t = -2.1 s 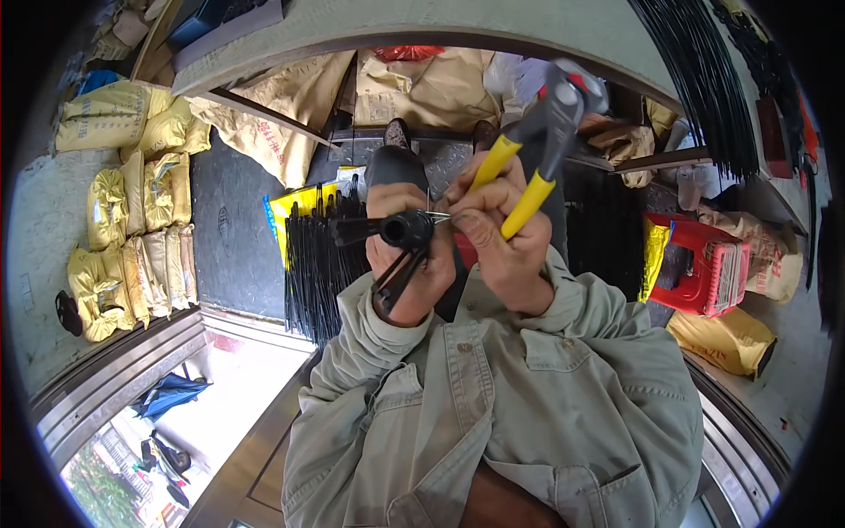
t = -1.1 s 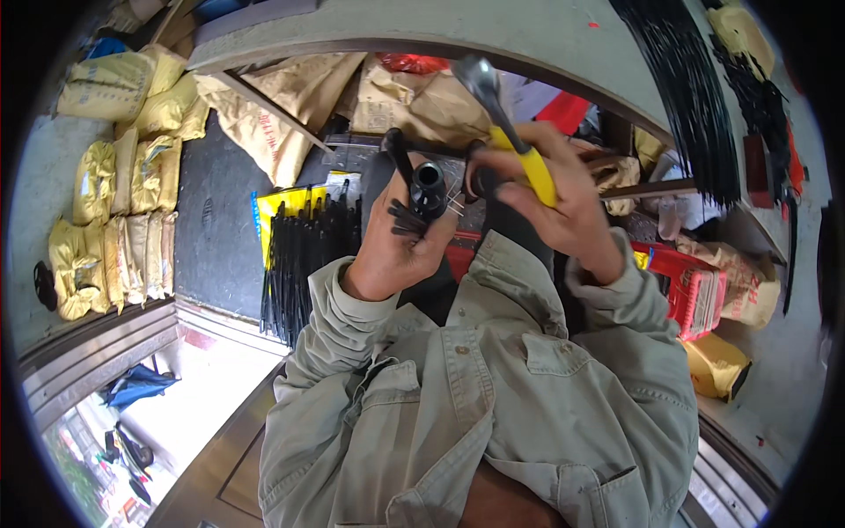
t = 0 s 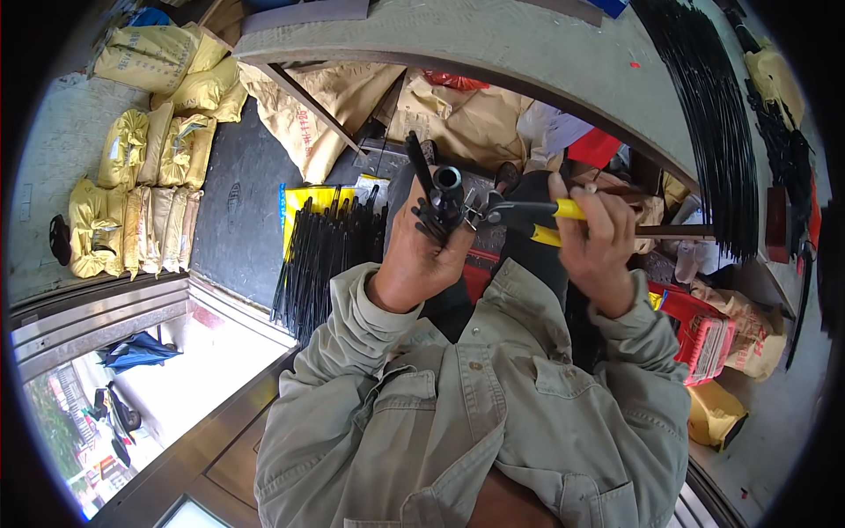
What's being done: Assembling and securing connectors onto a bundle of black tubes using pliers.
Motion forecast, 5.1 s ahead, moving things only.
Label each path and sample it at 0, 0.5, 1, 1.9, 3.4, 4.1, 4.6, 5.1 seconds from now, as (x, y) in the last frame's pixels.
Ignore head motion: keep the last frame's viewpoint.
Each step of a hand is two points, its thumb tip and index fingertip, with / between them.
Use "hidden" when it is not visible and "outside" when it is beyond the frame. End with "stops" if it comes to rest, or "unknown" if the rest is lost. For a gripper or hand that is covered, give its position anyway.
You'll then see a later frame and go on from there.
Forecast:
yellow-handled pliers: (544, 219) (545, 287) (546, 265) (525, 236) (510, 195) (500, 274) (488, 250) (482, 229)
bundle of black umbrella ribs: (436, 201) (415, 274) (426, 269) (429, 242) (365, 240) (364, 265) (363, 243) (362, 229)
left hand: (465, 218)/(459, 200) (486, 309)/(500, 236) (489, 304)/(500, 232) (497, 270)/(482, 207) (440, 230)/(401, 152) (432, 298)/(441, 215) (429, 274)/(428, 217) (405, 236)/(423, 192)
right hand: (569, 205)/(579, 192) (582, 332)/(557, 273) (579, 292)/(572, 241) (549, 253)/(546, 219) (525, 180)/(516, 156) (536, 307)/(503, 279) (532, 286)/(505, 248) (511, 239)/(500, 213)

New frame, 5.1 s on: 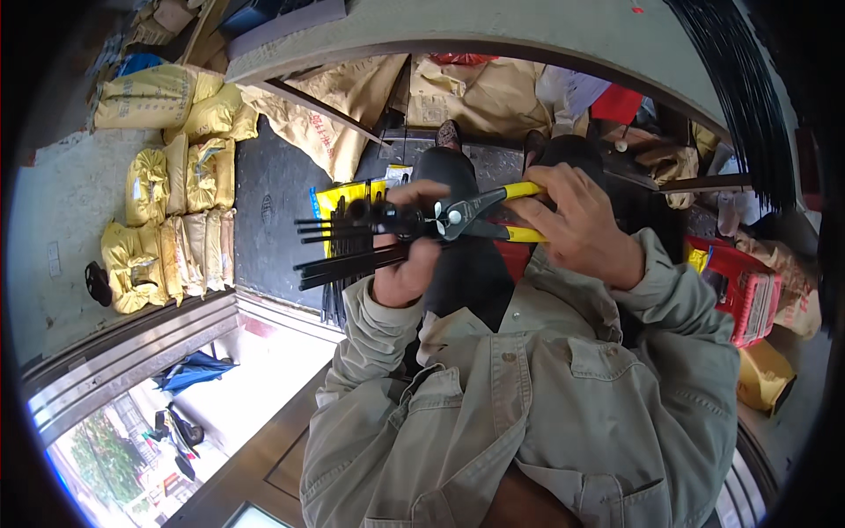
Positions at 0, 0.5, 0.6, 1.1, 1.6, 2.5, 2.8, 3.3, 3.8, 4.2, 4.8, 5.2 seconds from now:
yellow-handled pliers: (504, 214) (491, 252) (482, 247) (508, 198) (495, 199) (497, 174) (479, 193) (429, 199) (497, 230) (509, 227) (506, 213) outside
bundle of black umbrella ribs: (376, 235) (389, 190) (380, 186) (379, 208) (382, 194) (374, 197) (369, 230) (366, 261) (351, 233) (368, 227) (366, 204) (417, 176)
left hand: (419, 238)/(435, 186) (366, 187)/(455, 180) (360, 188)/(449, 180) (349, 206)/(431, 177) (354, 188)/(426, 164) (336, 204)/(418, 171) (365, 296)/(417, 198) (440, 295)/(430, 215) (343, 246)/(422, 192) (362, 243)/(433, 199) (390, 221)/(443, 187) (405, 167)/(445, 148)
right hand: (537, 219)/(521, 195) (526, 268)/(515, 280) (505, 276)/(498, 272) (533, 229)/(534, 203) (504, 218)/(509, 197) (510, 209)/(511, 181) (475, 235)/(480, 198) (438, 250)/(445, 209) (521, 256)/(510, 231) (537, 254)/(534, 225) (524, 244)/(522, 215) outside

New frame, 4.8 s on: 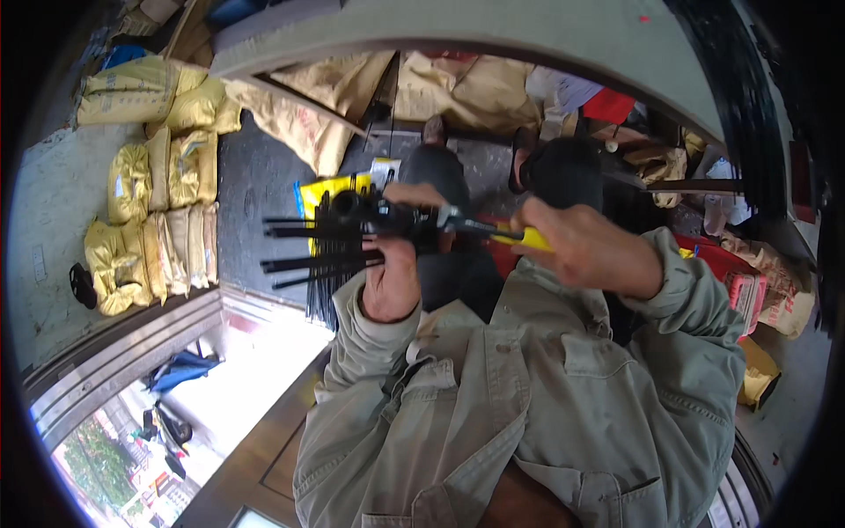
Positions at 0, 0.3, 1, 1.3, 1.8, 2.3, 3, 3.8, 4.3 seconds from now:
yellow-handled pliers: (504, 234) outside outside outside (557, 123) (590, 155) (535, 212) (518, 217) (549, 244)
bundle of black umbrella ribs: (370, 230) (417, 195) (403, 171) (382, 178) (424, 228) (443, 252) (389, 240) (382, 255) (391, 271)
left hand: (397, 252)/(446, 210) (406, 187)/(444, 165) (404, 164)/(439, 147) (387, 168)/(427, 148) (432, 222)/(483, 196) (469, 259)/(502, 214) (402, 240)/(442, 204) (398, 261)/(445, 197) (408, 280)/(464, 237)
right hand: (521, 264)/(521, 236) (551, 2)/outside outside outside (487, 220)/(491, 196) (503, 245)/(508, 221) (563, 217)/(550, 199) (557, 221)/(539, 198) (593, 267)/(575, 260)

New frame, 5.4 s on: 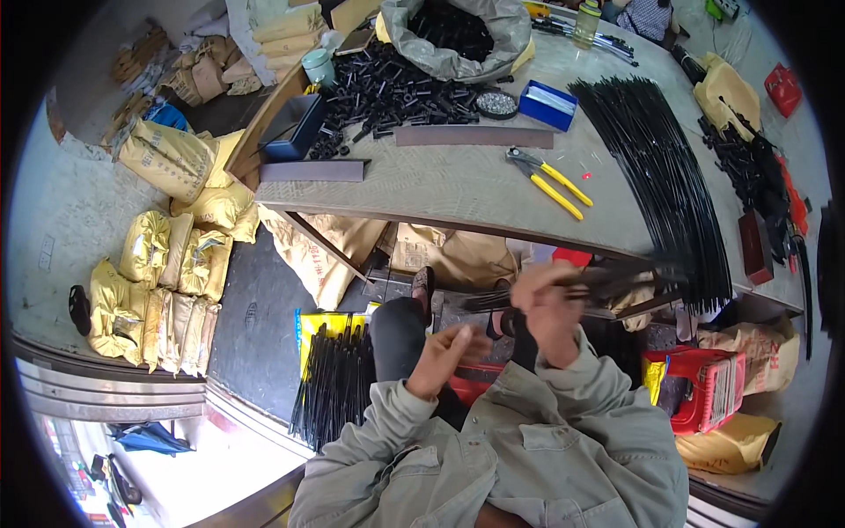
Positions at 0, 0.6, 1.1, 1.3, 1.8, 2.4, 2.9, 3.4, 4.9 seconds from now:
bundle of black umbrella ribs: (574, 289) (446, 305) (392, 291) (403, 285) (426, 259) (523, 281) (489, 281) (479, 279) (423, 366)
round black connector: hidden hidden hidden hidden (429, 213) (530, 258) (498, 257) (487, 258) (415, 358)
left hand: (446, 314)/(457, 315) (459, 317)/(450, 298) (406, 306)/(413, 292) (412, 294)/(419, 284) (438, 271)/(428, 245) (533, 294)/(522, 268) (504, 287)/(488, 263) (478, 285)/(467, 249) (412, 374)/(417, 352)
right hand: (522, 297)/(519, 278) (452, 328)/(461, 308) (388, 188)/(384, 186) (349, 147)/(350, 142) (442, 213)/(425, 194) (547, 258)/(543, 249) (505, 271)/(513, 251) (501, 268)/(498, 251) (437, 363)/(442, 339)

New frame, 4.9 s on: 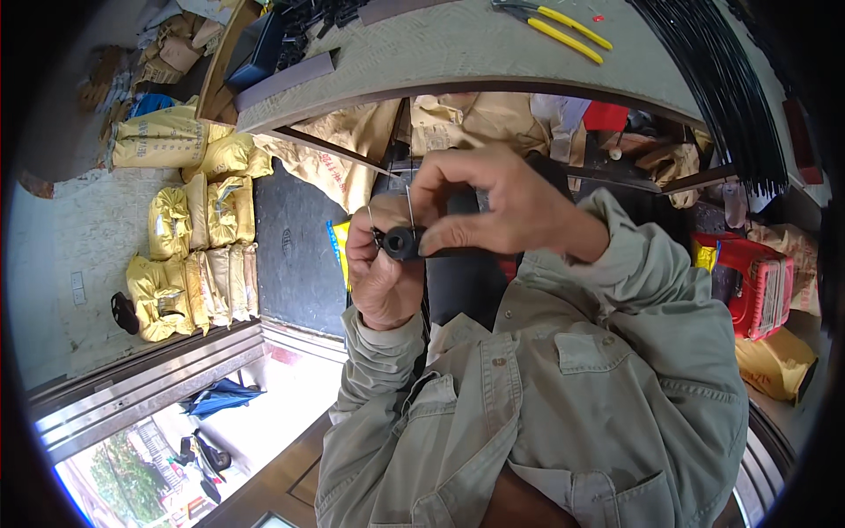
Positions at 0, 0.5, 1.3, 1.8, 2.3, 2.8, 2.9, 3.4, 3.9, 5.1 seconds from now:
yellow-handled pliers: (549, 22) (549, 22) (549, 22) (549, 22) (549, 22) (549, 22) (549, 22) (542, 13) (502, 140) (519, 214)
bundle of black umbrella ribs: (412, 251) (425, 236) (406, 272) (423, 273) (419, 244) (423, 271) (427, 268) (424, 264) (436, 262) (420, 253)
round black connector: (400, 243) (409, 224) (399, 264) (417, 265) (415, 236) (419, 262) (423, 258) (420, 256) (432, 257) (416, 245)
left hand: (393, 264)/(403, 234) (402, 239)/(401, 202) (422, 269)/(397, 226) (451, 279)/(436, 235) (456, 259)/(441, 213) (453, 254)/(435, 222) (455, 253)/(437, 220) (416, 279)/(450, 246) (436, 268)/(457, 236) (414, 261)/(440, 194)
right hand: (431, 245)/(434, 213) (431, 234)/(435, 205) (447, 258)/(439, 244) (457, 254)/(443, 242) (526, 89)/(518, 69) (508, 126)/(511, 109) (537, 47)/(548, 34) (555, 26)/(571, 21) (458, 259)/(458, 212) (539, 196)/(522, 173)

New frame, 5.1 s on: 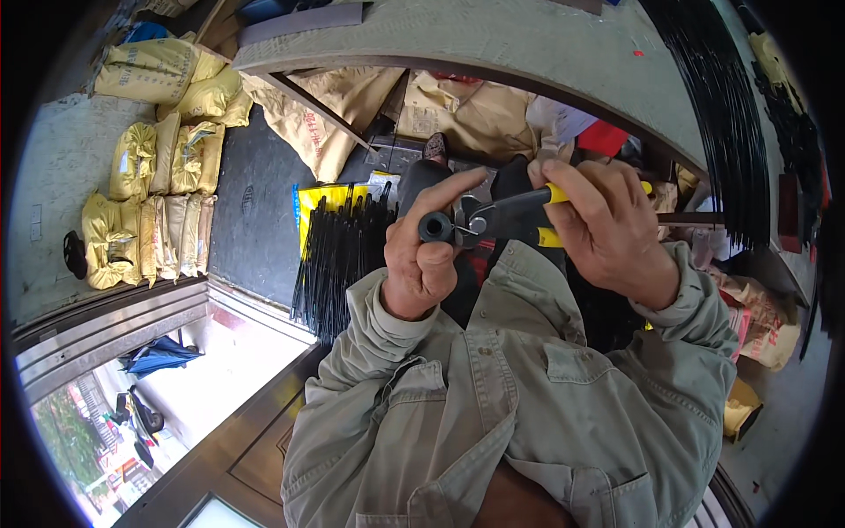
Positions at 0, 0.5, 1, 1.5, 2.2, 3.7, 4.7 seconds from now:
yellow-handled pliers: (541, 216) (538, 248) (562, 229) (562, 248) (580, 236) (549, 237) outside
bundle of black umbrella ribs: (437, 236) (449, 275) (469, 257) (473, 262) (480, 263) (460, 249) (428, 188)
round black connector: (434, 227) (444, 270) (466, 252) (471, 257) (477, 258) (458, 244) (426, 182)
left hand: (438, 244)/(463, 178) (489, 322)/(488, 232) (519, 295)/(505, 209) (506, 305)/(515, 208) (516, 295)/(528, 219) (505, 299)/(504, 218) (422, 184)/(455, 159)
right hand: (564, 203)/(564, 178) (584, 289)/(558, 243) (599, 215)/(585, 195) (601, 255)/(599, 235) (607, 223)/(581, 194) (580, 270)/(561, 219) outside

